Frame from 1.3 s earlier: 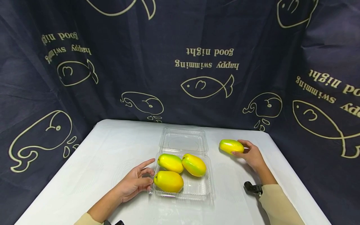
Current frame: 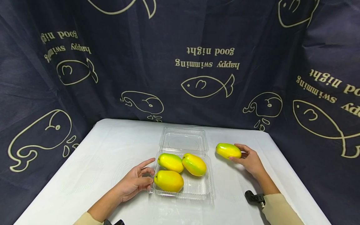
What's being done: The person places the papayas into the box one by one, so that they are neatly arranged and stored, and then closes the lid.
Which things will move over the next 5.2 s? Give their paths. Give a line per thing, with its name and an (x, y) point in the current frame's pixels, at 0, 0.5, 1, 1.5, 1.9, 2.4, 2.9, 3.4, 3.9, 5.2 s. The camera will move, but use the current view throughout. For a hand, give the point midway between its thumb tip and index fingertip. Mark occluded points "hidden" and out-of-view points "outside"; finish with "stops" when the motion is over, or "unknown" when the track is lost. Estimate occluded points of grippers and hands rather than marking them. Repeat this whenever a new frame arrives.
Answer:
yellow-green papaya: (228, 151) (228, 153) (227, 155) (227, 158) (226, 159) (224, 160) (222, 162) (217, 166) (210, 170) (201, 173)
right hand: (233, 152) (233, 154) (233, 157) (232, 159) (231, 161) (229, 162) (227, 164) (222, 168) (216, 171) (206, 175)

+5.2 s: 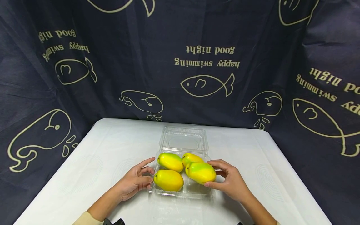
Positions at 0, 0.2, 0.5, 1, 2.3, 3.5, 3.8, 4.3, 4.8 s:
yellow-green papaya: (201, 173) (200, 173) (198, 174) (196, 175) (194, 179) stops
right hand: (206, 174) (205, 175) (203, 176) (200, 177) (198, 182) (199, 184) (201, 180) (204, 171) (207, 161)

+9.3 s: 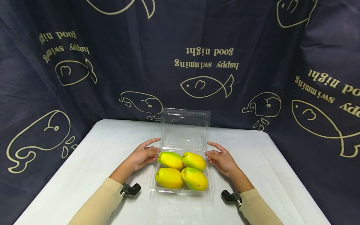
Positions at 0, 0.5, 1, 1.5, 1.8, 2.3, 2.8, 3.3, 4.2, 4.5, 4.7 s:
left hand: (159, 146) (159, 146) (160, 149) (159, 149) (159, 148) (160, 149) (159, 151) (158, 154) (154, 166) (154, 171) (153, 174)
right hand: (208, 150) (208, 151) (209, 153) (208, 154) (210, 154) (209, 153) (209, 155) (211, 155) (214, 167) (214, 173) (214, 177)

